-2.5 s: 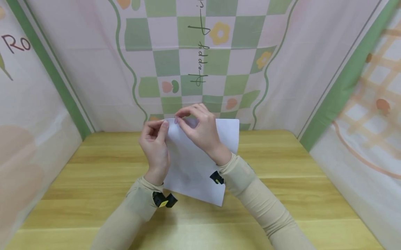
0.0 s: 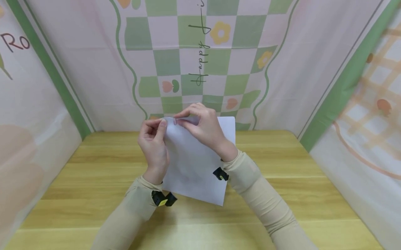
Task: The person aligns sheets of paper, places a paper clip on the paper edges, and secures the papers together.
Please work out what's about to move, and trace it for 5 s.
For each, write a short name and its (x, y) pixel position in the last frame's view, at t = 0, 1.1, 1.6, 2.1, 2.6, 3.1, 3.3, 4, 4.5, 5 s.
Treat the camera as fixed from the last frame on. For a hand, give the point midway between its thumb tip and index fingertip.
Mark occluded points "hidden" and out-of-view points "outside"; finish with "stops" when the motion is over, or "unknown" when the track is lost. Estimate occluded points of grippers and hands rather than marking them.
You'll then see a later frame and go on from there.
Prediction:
stack of white paper: (195, 158) (195, 159) (196, 159) (195, 158) (194, 158) (196, 158) (196, 157) (198, 155) (199, 151) (199, 149)
right hand: (185, 119) (186, 121) (185, 120) (185, 117) (185, 117) (186, 118) (190, 117) (214, 115) (233, 107) (232, 118)

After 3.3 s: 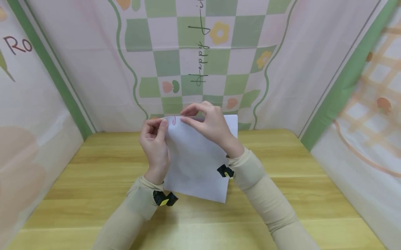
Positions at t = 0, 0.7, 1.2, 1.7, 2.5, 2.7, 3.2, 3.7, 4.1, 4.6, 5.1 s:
stack of white paper: (196, 157) (198, 155) (199, 150) (199, 149) (200, 148) (200, 148) (200, 148) (201, 149) (202, 146) stops
pink paper clip: (174, 121) (171, 119) (169, 118) (170, 117) (171, 116) (170, 116) (171, 116) (171, 116) (172, 111) (174, 109) (174, 108)
right hand: (190, 117) (214, 115) (232, 107) (232, 117) (230, 129) (230, 132) (230, 138) (230, 137) (230, 136) stops

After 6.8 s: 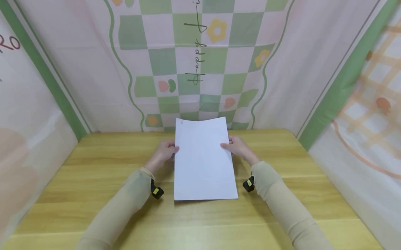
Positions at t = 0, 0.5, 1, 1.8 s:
pink paper clip: (182, 122) (183, 125) (184, 128) (186, 134)

